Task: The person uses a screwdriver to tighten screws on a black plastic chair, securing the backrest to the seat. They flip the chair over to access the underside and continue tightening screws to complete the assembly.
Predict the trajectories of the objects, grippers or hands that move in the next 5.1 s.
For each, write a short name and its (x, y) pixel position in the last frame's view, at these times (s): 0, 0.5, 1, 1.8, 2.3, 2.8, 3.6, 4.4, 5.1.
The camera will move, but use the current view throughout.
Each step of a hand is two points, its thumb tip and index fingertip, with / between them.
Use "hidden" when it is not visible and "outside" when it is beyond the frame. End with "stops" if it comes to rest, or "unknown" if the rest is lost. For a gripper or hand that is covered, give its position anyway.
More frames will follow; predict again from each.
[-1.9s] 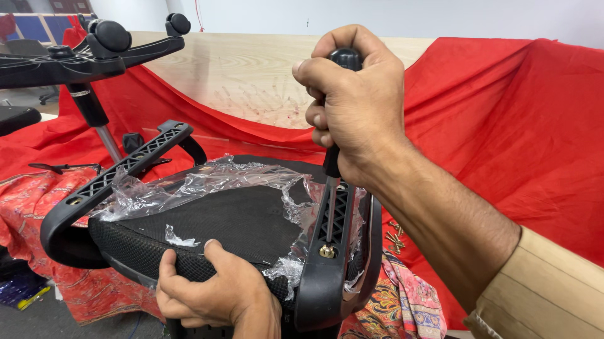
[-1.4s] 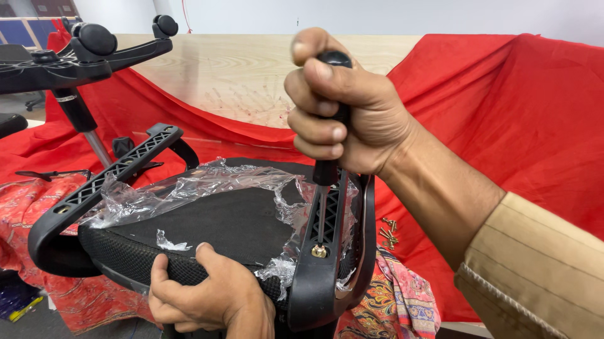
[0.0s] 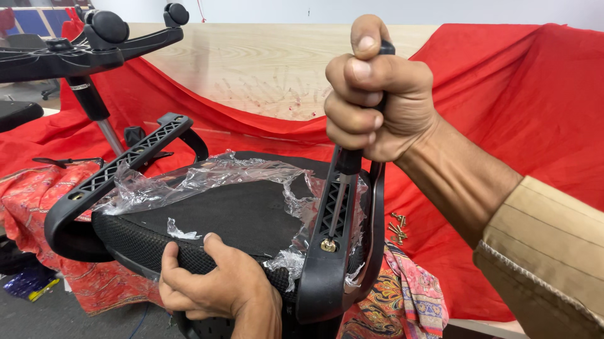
black-handled screwdriver: (353, 146) (332, 140) (362, 143) (360, 148) (356, 139) (349, 151) (340, 134) (354, 147) (355, 142)
left hand: (210, 239)/(175, 247) (202, 241)/(169, 264) (178, 244)/(193, 283) (227, 242)/(184, 298) (224, 236)/(180, 290) (228, 236)/(186, 296) (226, 236)/(187, 292) stops
right hand: (357, 69)/(377, 65) (306, 50)/(308, 54) (356, 39)/(365, 38) (363, 29)/(371, 60) (422, 2)/(366, 62) (354, 8)/(348, 54) (351, 17)/(329, 51) (380, 29)/(363, 54) (399, 1)/(368, 55)

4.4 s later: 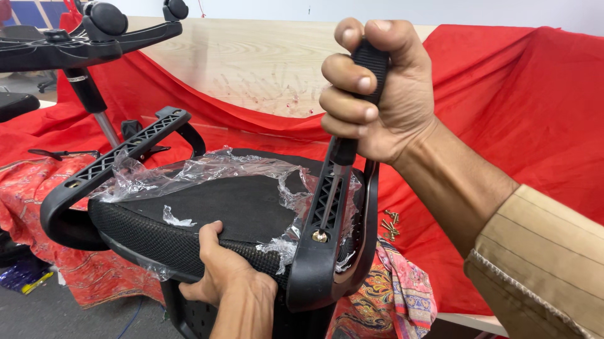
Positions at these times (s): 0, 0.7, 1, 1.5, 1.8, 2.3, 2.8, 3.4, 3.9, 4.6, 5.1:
black-handled screwdriver: (348, 137) (350, 133) (348, 130) (338, 137) (341, 133) (340, 134) (339, 136) (335, 135) (337, 136) (330, 134) (337, 136)
right hand: (375, 20)/(358, 45) outside/(363, 46) (391, 29)/(363, 46) (388, 9)/(350, 53) (343, 38)/(354, 31) outside/(355, 36) (389, 25)/(354, 25) (370, 24)/(338, 28) (326, 37)/(358, 37) (325, 41)/(351, 35) (389, 9)/(343, 36)

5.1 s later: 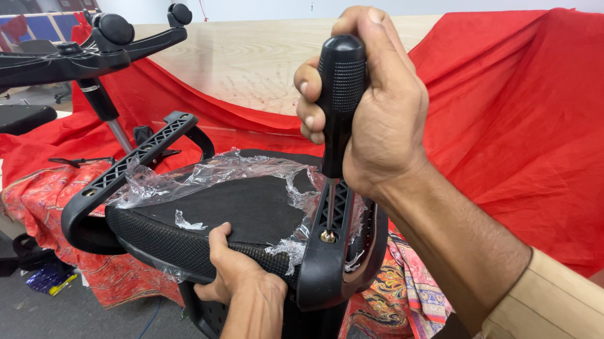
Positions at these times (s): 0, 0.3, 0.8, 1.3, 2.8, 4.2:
black-handled screwdriver: (336, 137) (333, 134) (332, 132) (330, 129) (336, 136) (350, 190)
right hand: (382, 7)/(337, 37) (318, 28)/(340, 34) (376, 9)/(337, 36) (359, 22)/(318, 40) (372, 26)/(322, 63) (300, 195)/(318, 202)

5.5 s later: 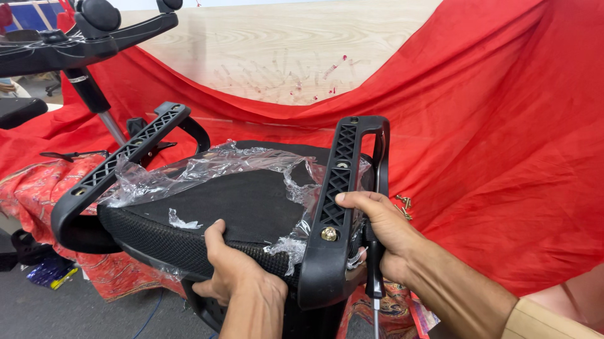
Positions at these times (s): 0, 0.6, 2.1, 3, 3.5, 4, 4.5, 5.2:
black-handled screwdriver: (375, 278) (407, 270) (383, 154) (364, 145) (382, 149) (383, 148) (392, 171) (355, 144)
right hand: (338, 198)/(349, 200) (336, 199)/(348, 219) (379, 66)/(368, 63) (395, 3)/(372, 43) (439, 20)/(402, 60) (448, 22)/(410, 63) (470, 66)/(426, 128) outside/(354, 40)

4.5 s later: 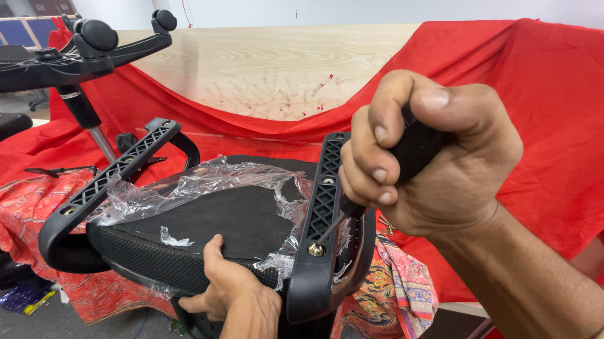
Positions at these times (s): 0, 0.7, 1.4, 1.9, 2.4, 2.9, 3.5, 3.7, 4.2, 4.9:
black-handled screwdriver: (373, 184) (338, 160) (320, 160) (342, 167) (336, 160) (334, 159) (324, 163) (315, 163) (321, 161) (316, 159)
right hand: (435, 93)/(401, 146) (374, 35)/(336, 69) (329, 44)/(301, 89) (389, 22)/(333, 118) (371, 40)/(326, 75) (383, 30)/(328, 88) (351, 39)/(308, 104) (320, 42)/(300, 80) (347, 16)/(295, 94) (315, 30)/(302, 93)

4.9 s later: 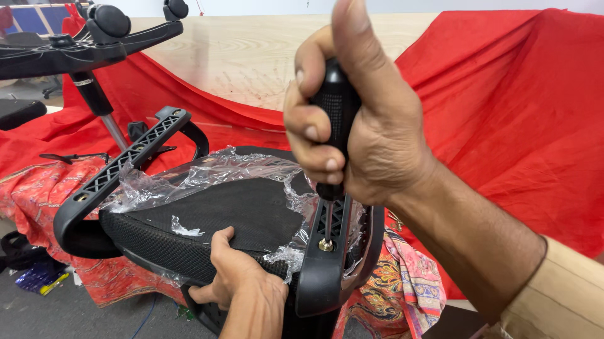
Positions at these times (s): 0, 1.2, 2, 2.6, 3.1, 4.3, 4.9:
black-handled screwdriver: (332, 151) (322, 147) (333, 140) (333, 138) (341, 136) (346, 138) (349, 141)
right hand: (337, 8)/(319, 79) (287, 43)/(309, 45) (348, 39)/(347, 48) (336, 49)/(339, 32) (366, 53)/(360, 37) (346, 59)/(356, 25) (375, 46)/(366, 27)

